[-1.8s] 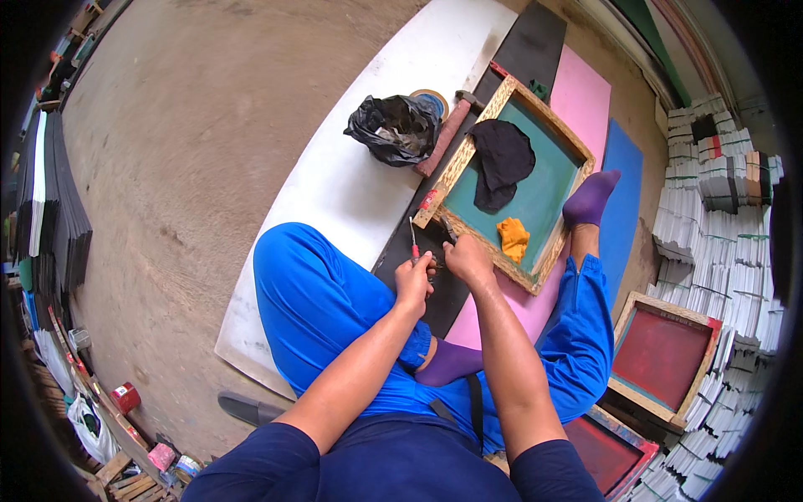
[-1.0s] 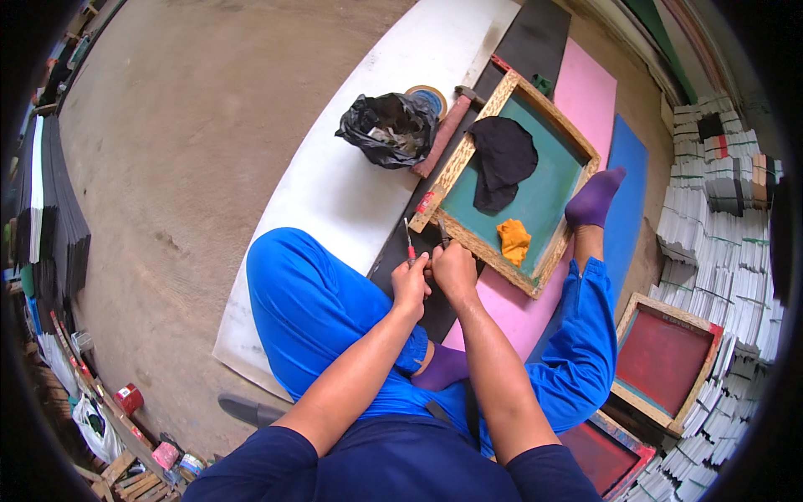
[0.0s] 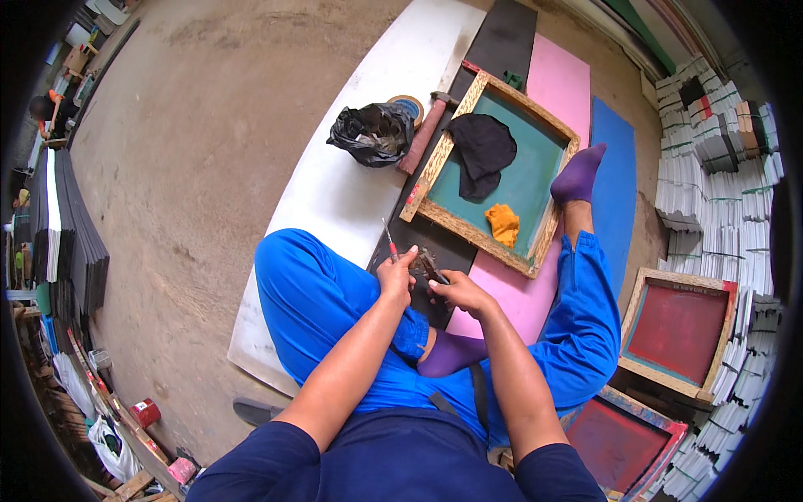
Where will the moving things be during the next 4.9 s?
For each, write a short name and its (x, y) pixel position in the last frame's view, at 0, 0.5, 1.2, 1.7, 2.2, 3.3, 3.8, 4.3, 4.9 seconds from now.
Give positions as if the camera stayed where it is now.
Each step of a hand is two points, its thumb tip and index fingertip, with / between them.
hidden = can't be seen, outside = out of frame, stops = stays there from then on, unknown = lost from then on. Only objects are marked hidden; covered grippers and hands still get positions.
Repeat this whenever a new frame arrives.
red-handled screwdriver: (393, 248) (401, 248) (403, 244) (396, 243) (389, 243) (399, 239) (398, 244) (406, 246) (409, 244)
black pliers: (433, 270) (448, 235) (444, 234) (435, 230) (438, 225) (428, 260) (432, 267) (443, 248) (443, 226)
right hand: (431, 283)/(432, 286) (440, 236)/(441, 241) (435, 241)/(440, 255) (432, 237)/(439, 244) (435, 233)/(445, 241) (427, 274)/(434, 270) (431, 286)/(432, 289) (436, 257)/(438, 263) (435, 229)/(440, 239)

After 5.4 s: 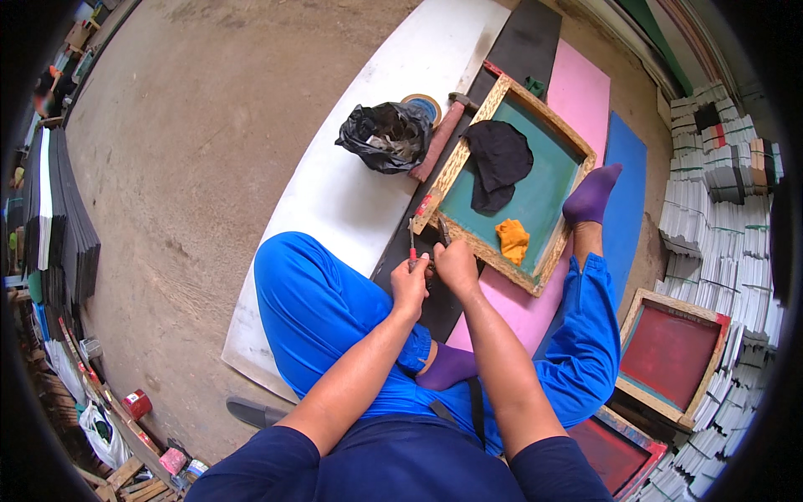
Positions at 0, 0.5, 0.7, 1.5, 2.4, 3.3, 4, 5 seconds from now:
black pliers: (445, 236) (443, 271) (440, 281) (450, 236) (447, 239) (443, 239) (433, 234) (435, 235)
right hand: (441, 243)/(449, 255) (438, 284)/(444, 286) (436, 298)/(440, 298) (443, 242)/(449, 247) (439, 244)/(447, 253) (434, 241)/(435, 253) (428, 243)/(435, 252) (447, 242)/(452, 244)

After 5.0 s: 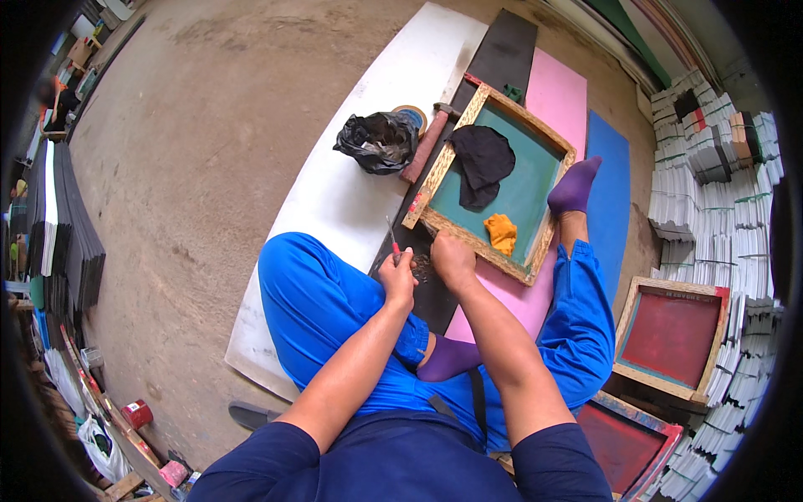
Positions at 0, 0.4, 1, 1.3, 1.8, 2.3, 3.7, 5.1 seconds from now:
black pliers: (427, 234) (428, 233) (430, 232) (435, 261) (431, 275) (437, 251) (441, 239) (431, 243)
right hand: (439, 241)/(444, 243) (420, 232)/(418, 247) (431, 241)/(440, 244) (436, 275)/(445, 269) (432, 291)/(433, 281) (432, 261)/(431, 263) (439, 242)/(437, 252) (428, 253)/(438, 258)

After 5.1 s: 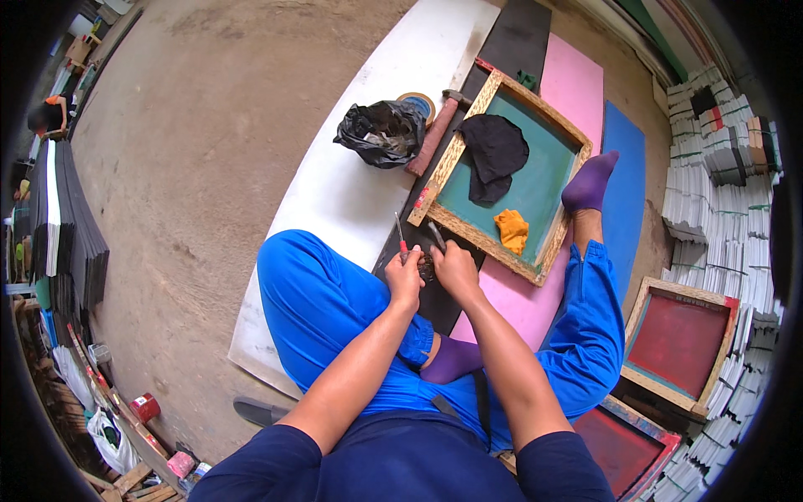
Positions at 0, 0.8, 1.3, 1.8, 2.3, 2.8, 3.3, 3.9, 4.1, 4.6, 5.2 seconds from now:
red-handled screwdriver: (403, 246) (404, 249) (409, 247) (411, 245) (410, 246) (412, 246) (411, 247) (409, 246) (405, 247) (406, 244) (387, 235)
black pliers: (438, 238) (453, 232) (446, 218) (443, 225) (452, 231) (447, 224) (440, 223) (451, 222) (441, 225) (488, 280) (484, 275)
left hand: (416, 245)/(420, 254) (426, 250)/(423, 259) (430, 246)/(428, 258) (431, 246)/(431, 257) (427, 246)/(430, 254) (429, 246)/(433, 256) (427, 246)/(429, 258) (425, 246)/(427, 255) (420, 247)/(422, 255) (419, 244)/(419, 249) (394, 246)/(389, 246)
right hand: (434, 249)/(445, 254) (456, 245)/(465, 243) (458, 230)/(466, 228) (446, 233)/(459, 241) (449, 243)/(450, 240) (444, 233)/(452, 242) (435, 228)/(446, 239) (443, 227)/(450, 231) (435, 228)/(443, 237) (481, 290)/(493, 281) (476, 286)/(492, 275)

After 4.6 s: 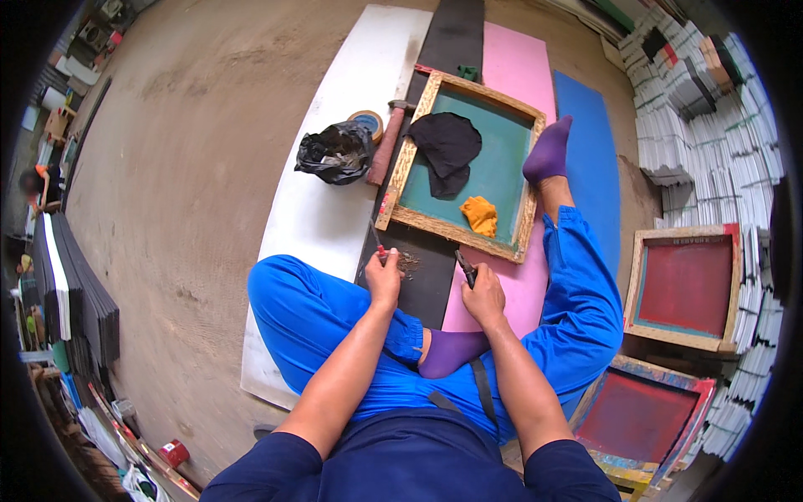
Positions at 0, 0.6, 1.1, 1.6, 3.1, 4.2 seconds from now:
red-handled screwdriver: (380, 250) (356, 242) (402, 267) (479, 265) (488, 274) (488, 274)
black pliers: (467, 269) (463, 263) (456, 270) (466, 281) (472, 284) (472, 284)
left hand: (394, 248)/(396, 253) (367, 253)/(364, 255) (418, 271)/(408, 281) (438, 275)/(427, 267) (389, 290)/(383, 252) (395, 297)/(387, 252)
right hand: (465, 280)/(475, 269) (461, 278)/(474, 264) (440, 276)/(455, 265) (479, 273)/(485, 267) (389, 266)/(396, 232) (398, 274)/(407, 247)

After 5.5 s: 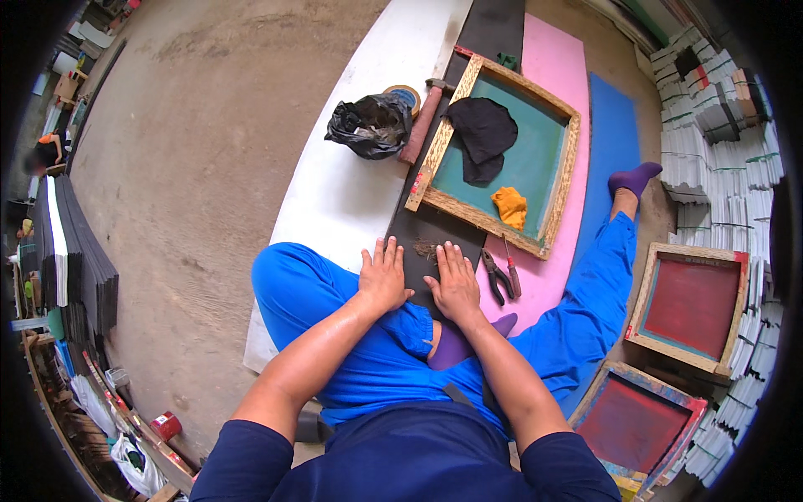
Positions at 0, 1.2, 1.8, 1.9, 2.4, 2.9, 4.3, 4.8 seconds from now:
small pile of rusty staples: (425, 250) (423, 247) (419, 242) (424, 243) (423, 241) (420, 248) (424, 228) (374, 125)
left hand: (410, 291)/(399, 245) (410, 277)/(411, 234) (401, 269)/(405, 229) (402, 271)/(407, 229) (404, 268)/(410, 228) (404, 268)/(410, 231) (372, 171)/(358, 179) (361, 156)/(361, 162)
right hand: (428, 277)/(444, 248) (415, 275)/(437, 244) (412, 254)/(430, 225) (417, 264)/(435, 232) (420, 255)/(433, 228) (417, 257)/(425, 228) (420, 212)/(419, 218) (378, 120)/(382, 122)

